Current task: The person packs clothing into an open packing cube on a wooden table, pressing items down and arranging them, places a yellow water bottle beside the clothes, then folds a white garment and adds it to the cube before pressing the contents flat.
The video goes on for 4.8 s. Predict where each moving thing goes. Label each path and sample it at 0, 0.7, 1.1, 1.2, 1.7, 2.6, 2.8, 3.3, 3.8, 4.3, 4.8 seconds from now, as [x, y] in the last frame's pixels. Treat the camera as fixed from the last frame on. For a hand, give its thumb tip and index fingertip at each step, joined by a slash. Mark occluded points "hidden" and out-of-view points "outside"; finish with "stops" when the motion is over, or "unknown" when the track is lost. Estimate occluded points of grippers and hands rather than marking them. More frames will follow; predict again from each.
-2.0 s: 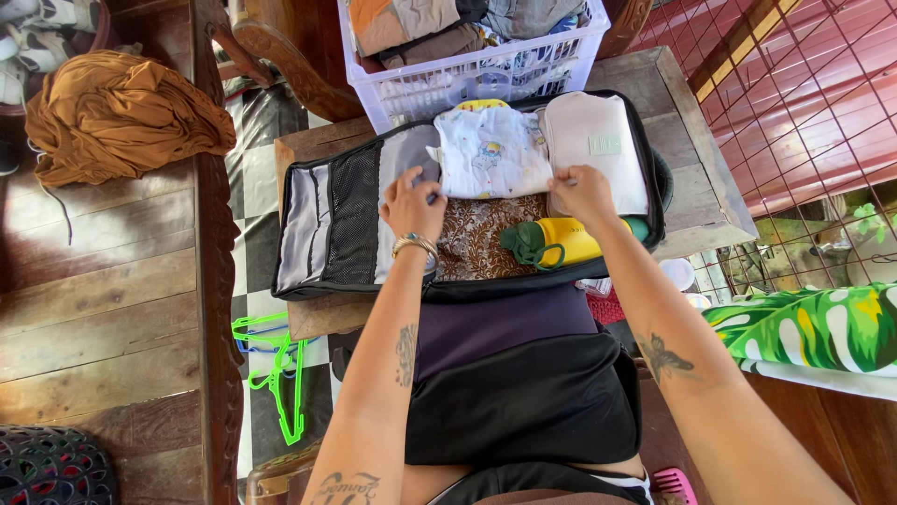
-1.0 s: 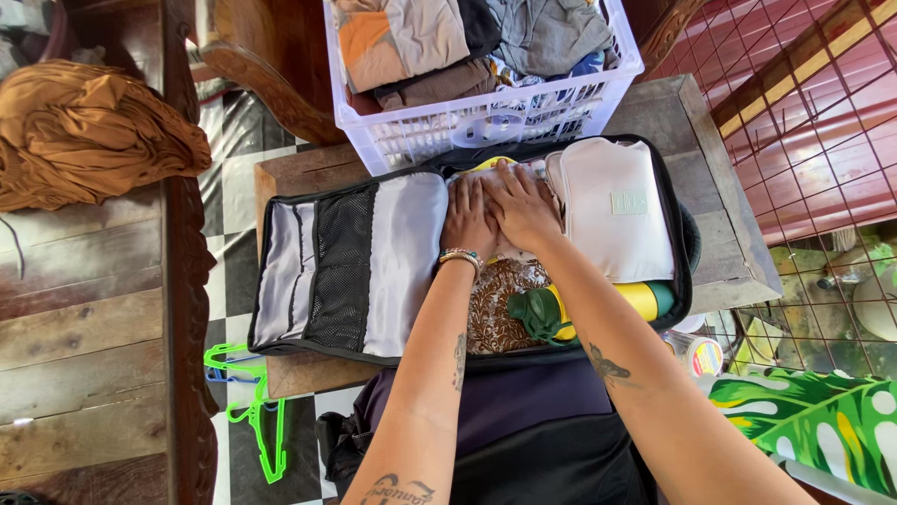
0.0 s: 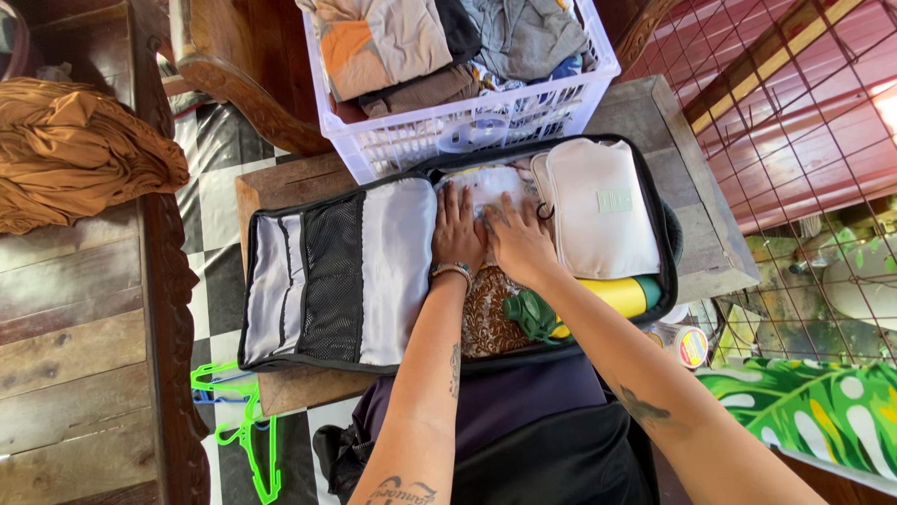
white printed baby garment: [489, 196] [485, 207] [581, 159] [626, 149] [617, 249] [614, 269] [623, 274] [616, 275] [615, 276] [611, 285] [613, 286]
left hand: [479, 221]/[465, 186] [484, 259]/[477, 236] [530, 154]/[529, 146] [557, 183]/[559, 175] [588, 306]/[590, 304] [579, 332]/[597, 281] [587, 336]/[610, 282] [589, 349]/[592, 339] [590, 358]/[587, 339] [562, 373]/[565, 344] [564, 362]/[567, 345]
right hand: [493, 245]/[488, 211] [531, 227]/[527, 214] [683, 124]/[671, 114] [706, 156]/[696, 151] [673, 291]/[669, 284] [626, 308]/[644, 290] [637, 347]/[641, 326] [641, 341]/[636, 330] [633, 354]/[629, 348] [634, 362]/[634, 339] [656, 348]/[657, 339]

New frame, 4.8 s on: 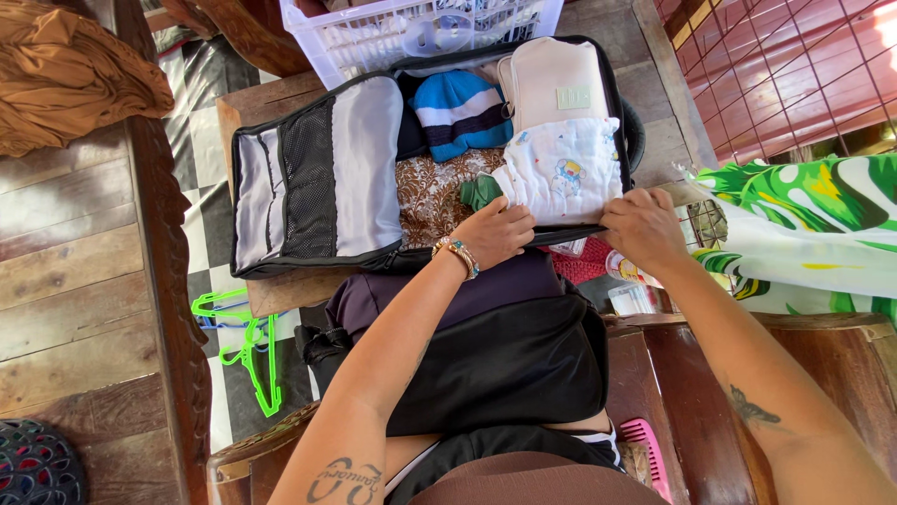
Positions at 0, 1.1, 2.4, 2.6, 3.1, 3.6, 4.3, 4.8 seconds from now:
beige T-shirt with orange print: hidden hidden outside outside outside outside [397, 167] [351, 232]
left hand: [520, 251]/[523, 235] [518, 259]/[526, 236] [390, 176]/[380, 138] [389, 177]/[379, 138] [392, 179]/[380, 140] [396, 178]/[385, 139] [419, 187]/[406, 166] [321, 227]/[290, 190]
right hand: [606, 236]/[607, 228] [605, 231]/[601, 217] [364, 13]/outside outside outside [396, 20]/[405, 16] [411, 277]/[407, 263] [447, 202]/[445, 171]

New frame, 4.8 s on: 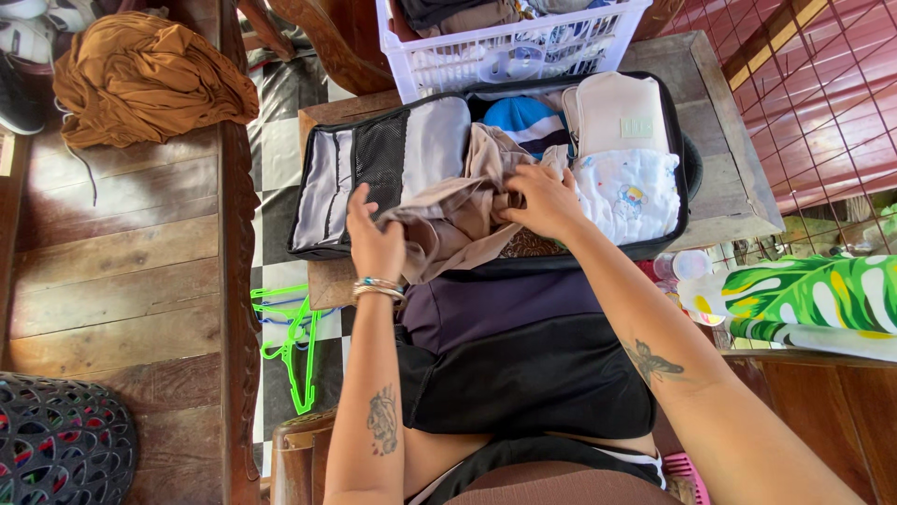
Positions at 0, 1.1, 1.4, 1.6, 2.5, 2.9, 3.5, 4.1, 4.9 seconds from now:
beige T-shirt with orange print: [465, 208] [442, 198] [459, 172] [495, 93] [525, 137] [508, 118] [503, 163] [511, 166] [508, 148]
left hand: [391, 222]/[367, 186] [385, 224]/[385, 234] [351, 176]/[360, 177] [332, 136]/[339, 129] [335, 112]/[347, 114] [345, 47]/[318, 8] [440, 263]/[401, 214] [408, 271]/[416, 232] [413, 203]/[392, 186]
right hand: [508, 209]/[509, 180] [502, 174]/[520, 133] [556, 110]/[553, 104] [672, 107]/[646, 76] [720, 67]/[706, 66] outside [582, 235]/[572, 215] [691, 177]/[673, 169] [607, 184]/[605, 184]

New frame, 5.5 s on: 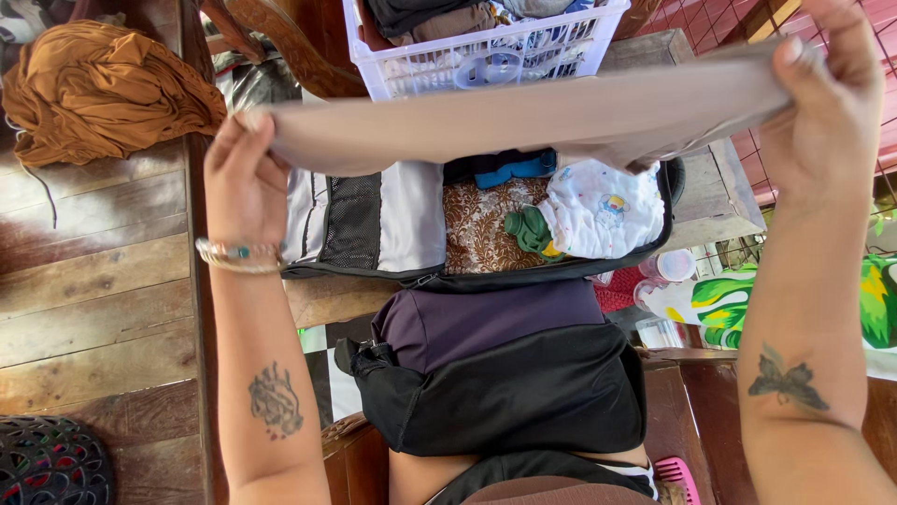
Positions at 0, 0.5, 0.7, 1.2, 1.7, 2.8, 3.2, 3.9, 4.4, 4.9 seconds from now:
beige T-shirt with orange print: [519, 123] [519, 32] [517, 135] [514, 158] [497, 155] [513, 174] [507, 212] [498, 213] [507, 199] [474, 198]
left hand: [274, 125]/[276, 123] [224, 10]/[230, 19] [333, 187]/[335, 181] [365, 175]/[361, 179] [345, 193]/[341, 175] [345, 204]/[334, 184] [385, 281]/[364, 255] [385, 252]/[373, 248] [529, 225]/[511, 177] [368, 194]/[364, 198]

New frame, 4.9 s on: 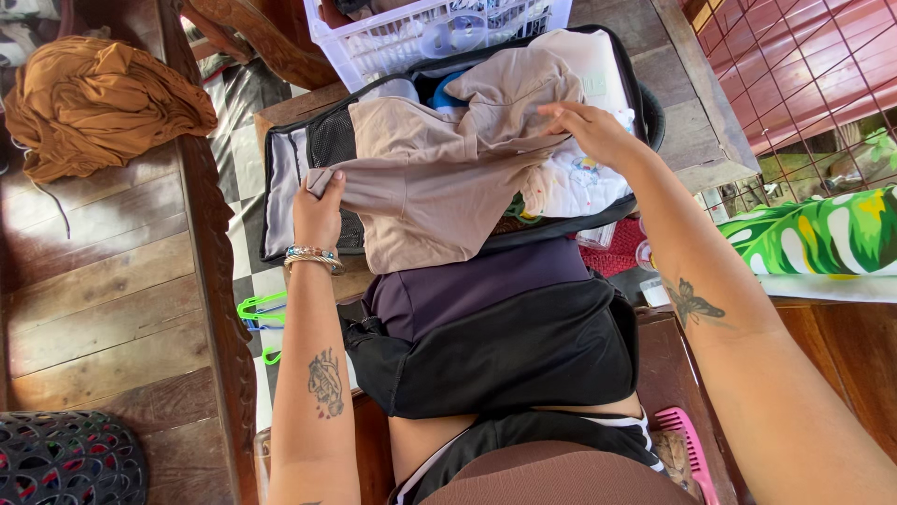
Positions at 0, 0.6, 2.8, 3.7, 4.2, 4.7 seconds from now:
beige T-shirt with orange print: [448, 166] [444, 161] outside [486, 162] [482, 157] [476, 154]
left hand: [340, 170]/[338, 175] [322, 129]/[332, 145] [236, 55]/[246, 48] [384, 224]/[366, 214] [498, 155]/[488, 162] [479, 201]/[489, 186]
right hand: [556, 118]/[541, 116] [541, 128]/[546, 139] unknown

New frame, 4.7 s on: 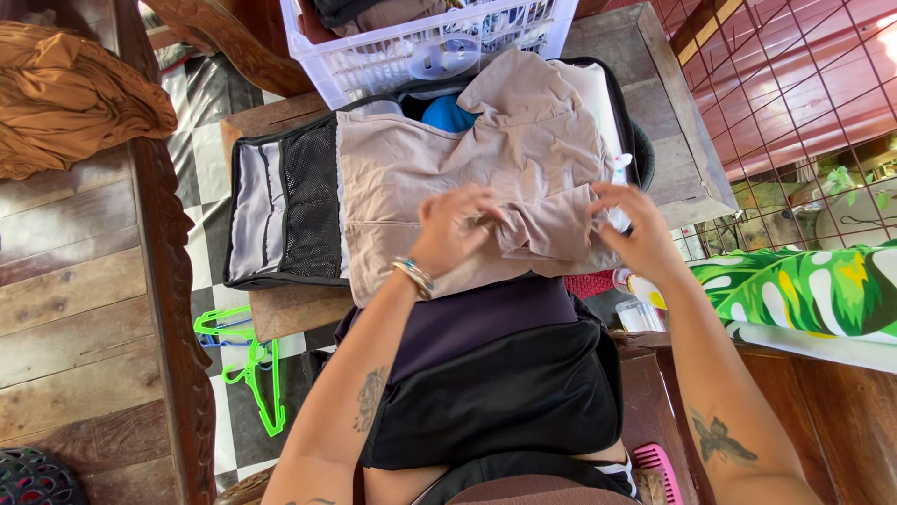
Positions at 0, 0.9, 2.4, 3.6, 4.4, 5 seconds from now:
beige T-shirt with orange print: [476, 182] [478, 185] [486, 236] [620, 209] [470, 128] [464, 124]
left hand: [476, 231]/[488, 216] [322, 118]/[313, 107] [382, 224]/[385, 205] [612, 192]/[580, 176] [412, 118]/[379, 93] [453, 135]/[428, 103]
right hand: [600, 225]/[595, 209] [584, 53]/[594, 38] [499, 248]/[518, 201] [646, 208]/[640, 201] [514, 101]/[530, 90] [461, 152]/[471, 105]

